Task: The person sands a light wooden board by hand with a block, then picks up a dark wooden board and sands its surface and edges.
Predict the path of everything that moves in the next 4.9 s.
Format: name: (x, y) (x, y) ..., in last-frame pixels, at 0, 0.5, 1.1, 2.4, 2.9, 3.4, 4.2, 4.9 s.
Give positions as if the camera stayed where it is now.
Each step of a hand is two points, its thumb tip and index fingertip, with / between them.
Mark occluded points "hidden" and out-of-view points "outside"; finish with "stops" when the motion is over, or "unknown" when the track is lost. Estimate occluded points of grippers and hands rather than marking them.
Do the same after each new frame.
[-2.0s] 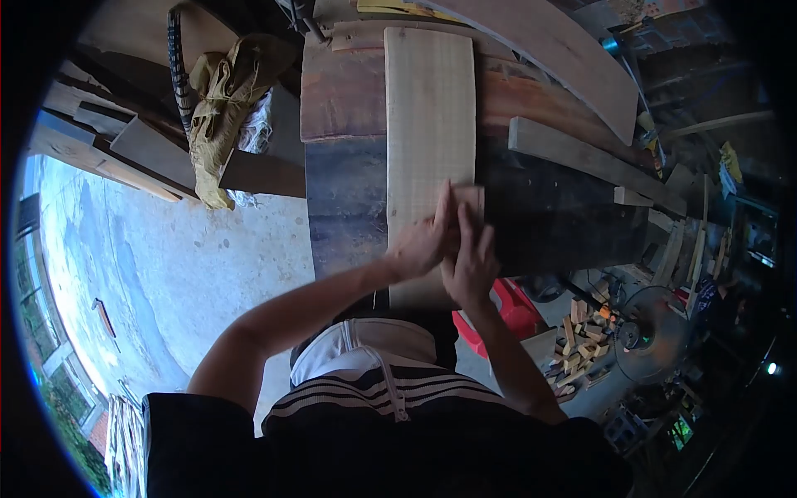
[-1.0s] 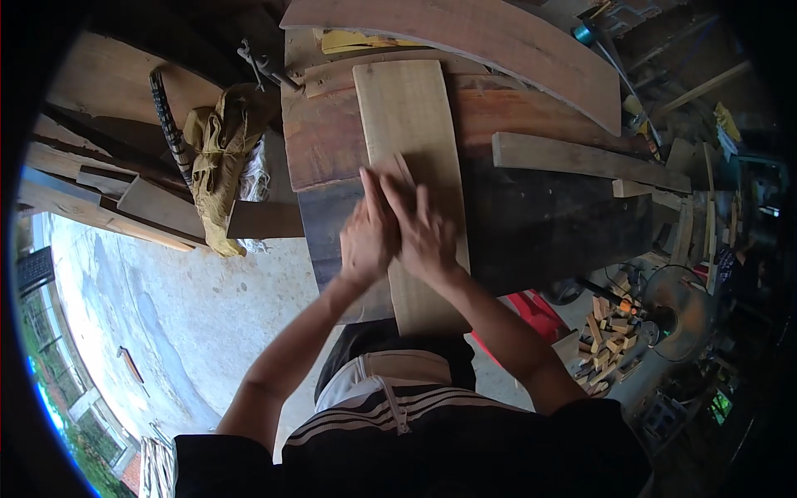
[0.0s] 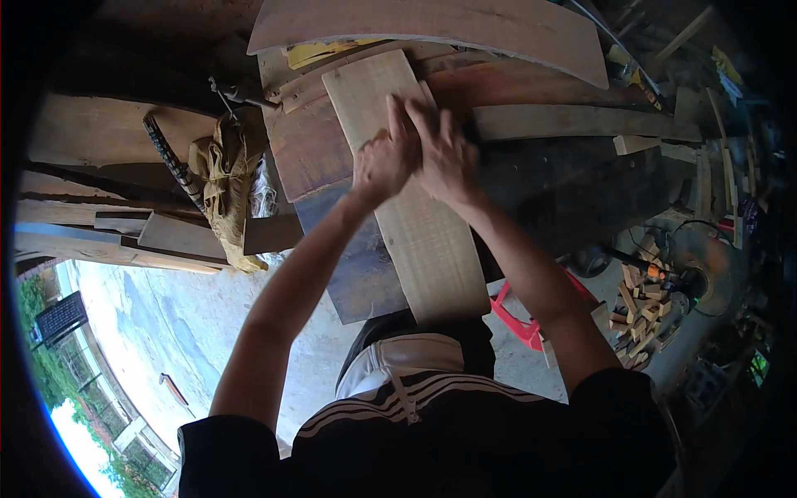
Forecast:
light wooden board: (410, 184) (410, 184) (408, 194) (305, 332) (311, 295) (301, 238) stops
wooden sanding block: (422, 115) (449, 194) (537, 211) (537, 224) stops
long dark reddish wooden board: (442, 21) (442, 21) (442, 21) (442, 21) (442, 21) (442, 21) (444, 16) (536, 144)
left hand: (415, 143)/(382, 97) (449, 226)/(413, 179) (392, 259)/(358, 230) (304, 373)/(323, 351) (302, 320)/(308, 309) (287, 252)/(293, 246) (347, 295)/(347, 283) (289, 283)/(306, 264)
right hand: (415, 149)/(413, 104) (446, 236)/(451, 192) (523, 248)/(548, 228) (328, 379)/(330, 373) (302, 302)/(306, 296) (300, 309)/(281, 286) (482, 20)/(473, 34) (641, 274)/(627, 233)

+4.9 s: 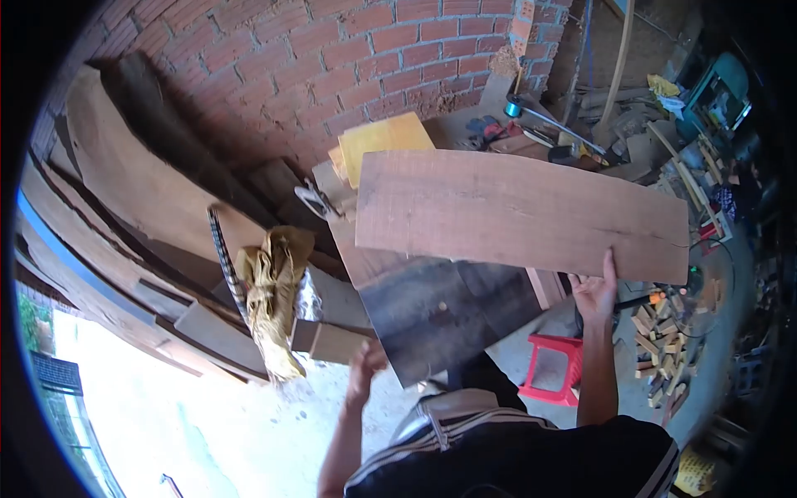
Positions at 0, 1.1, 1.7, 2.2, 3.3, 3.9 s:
long dark reddish wooden board: (523, 213) (409, 360) (431, 349) (448, 334) (478, 325) (476, 320)
left hand: (360, 346)/(369, 338) (395, 458)/(406, 450) (449, 445)/(457, 433) (441, 439)/(447, 429) (512, 407)/(526, 406) (502, 399)/(522, 395)
right hand: (610, 253)/(594, 240) (398, 290)/(412, 302) (410, 278)/(428, 282) (455, 268)/(459, 277) (450, 273)/(456, 256) (456, 284)/(461, 264)

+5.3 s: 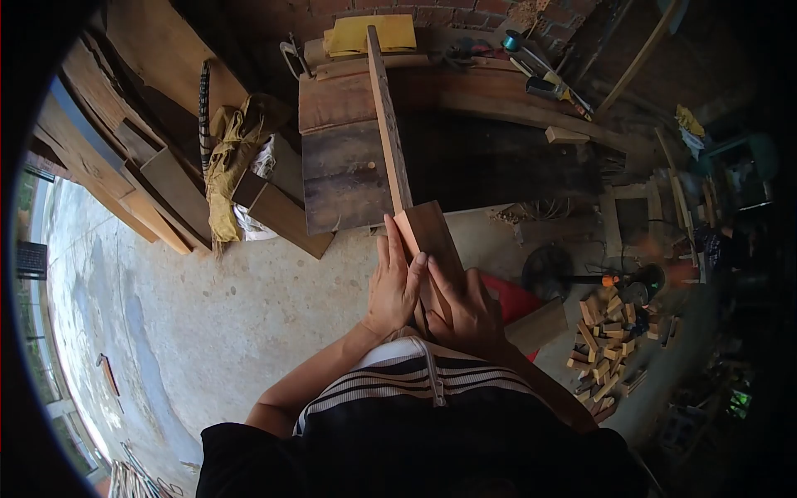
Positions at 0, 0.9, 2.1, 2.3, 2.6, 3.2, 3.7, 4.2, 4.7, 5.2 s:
wooden sanding block: (431, 253) (421, 148) (415, 142) (419, 174) (389, 198) (354, 67) (423, 142) (450, 160) stops
long dark reddish wooden board: (398, 181) (401, 161) (380, 156) (379, 155) (370, 147) (384, 150) (383, 160) (388, 164) (385, 162) (400, 159)
left hand: (423, 253)/(382, 214) (410, 141)/(393, 104) (371, 171)/(367, 156) (369, 195)/(372, 177) (363, 203)/(359, 181) (370, 134)/(371, 125) (387, 165)/(373, 148) (395, 172)/(372, 149) (401, 169)/(375, 144) (412, 161)/(389, 138)
right hand: (437, 311)/(433, 256) (412, 194)/(422, 141) (419, 156)/(426, 127) (429, 208)/(437, 159) (412, 244)/(386, 204) (356, 95)/(341, 59) (421, 159)/(430, 123) (409, 203)/(424, 214) (417, 222)/(425, 212) (428, 251)/(440, 215)

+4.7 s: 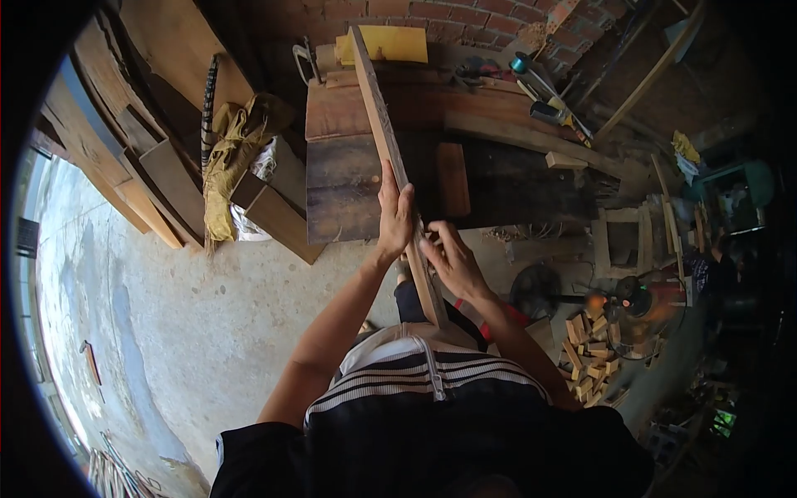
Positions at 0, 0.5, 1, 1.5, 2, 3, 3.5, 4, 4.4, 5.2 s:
wooden sanding block: (452, 179) (452, 179) (452, 179) (452, 179) (452, 179) (452, 179) (447, 172) (448, 173) (420, 229) (395, 74)
long dark reddish wooden board: (395, 181) (407, 177) (410, 209) (378, 239) (385, 222) (400, 213) (397, 212) (396, 209) (397, 198) (394, 187)
left hand: (409, 188)/(385, 160) (420, 181)/(399, 156) (367, 291)/(362, 278) (327, 310)/(353, 294) (359, 296)/(366, 292) (385, 285)/(389, 287) (382, 285)/(381, 280) (383, 289)/(380, 290) (394, 274)/(371, 242) (395, 69)/(382, 58)
right hand: (423, 242)/(429, 232) (430, 270)/(443, 235) (426, 272)/(440, 238) (405, 325)/(402, 296) (413, 295)/(415, 291) (463, 215)/(482, 202) (440, 190)/(459, 159) (442, 194)/(460, 160) (420, 253)/(430, 215) (388, 90)/(399, 64)

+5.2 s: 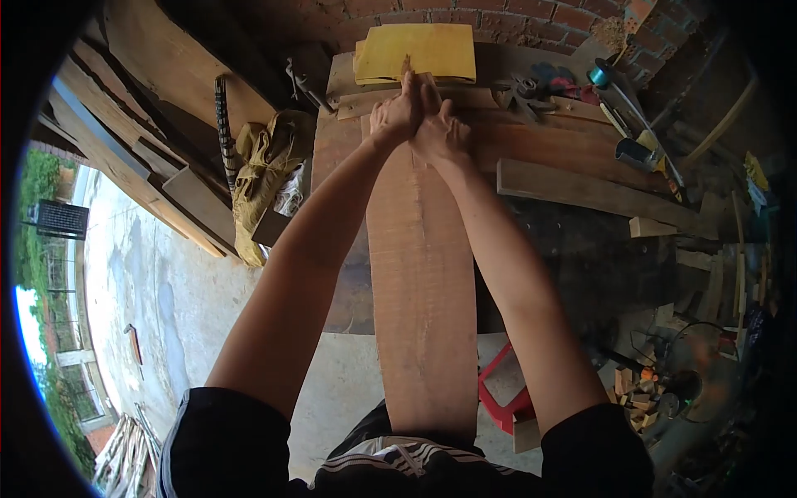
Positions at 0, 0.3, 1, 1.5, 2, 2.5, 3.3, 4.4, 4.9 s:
wooden sanding block: (425, 101) (439, 186) (388, 183) (374, 191) (387, 288) (369, 120) (425, 187) (462, 240) (454, 251)
left hand: (423, 95)/(406, 76) (431, 187)/(413, 151) (381, 195)/(362, 156) (371, 197)/(349, 162) (384, 302)/(357, 263) (361, 114)/(351, 93) (420, 196)/(407, 154) (455, 246)/(447, 203) (447, 252)/(439, 210)
right hand: (415, 128)/(429, 86) (429, 226)/(446, 174) (383, 223)/(388, 172) (371, 233)/(377, 181) (391, 327)/(384, 280) (351, 140)/(364, 98) (426, 230)/(428, 174) (451, 264)/(464, 222) (445, 279)/(459, 235)

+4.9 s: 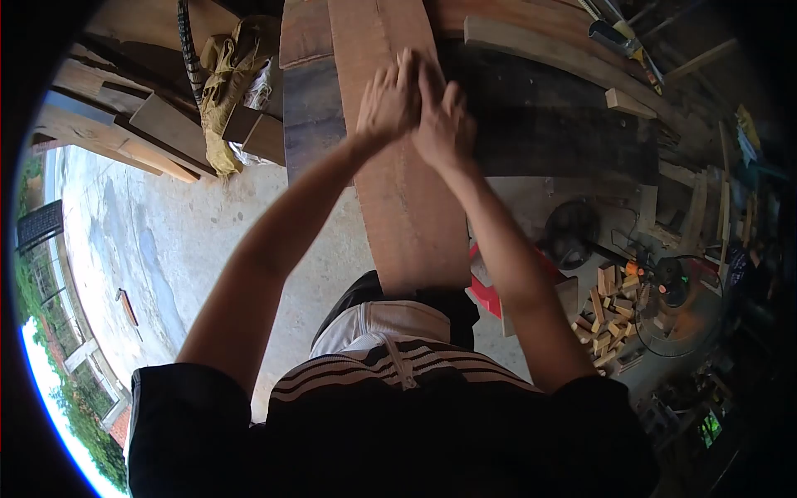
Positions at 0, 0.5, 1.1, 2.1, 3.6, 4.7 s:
wooden sanding block: (423, 85) (395, 139) (366, 67) outside (420, 193) (390, 204)
left hand: (417, 89)/(406, 49) (392, 159)/(371, 113) (362, 73)/(344, 43) outside (419, 206)/(402, 159) (394, 217)/(369, 178)
right hand: (416, 115)/(427, 67) (395, 172)/(391, 124) (358, 91)/(365, 51) (344, 7)/outside (417, 213)/(423, 173) (390, 232)/(384, 187)

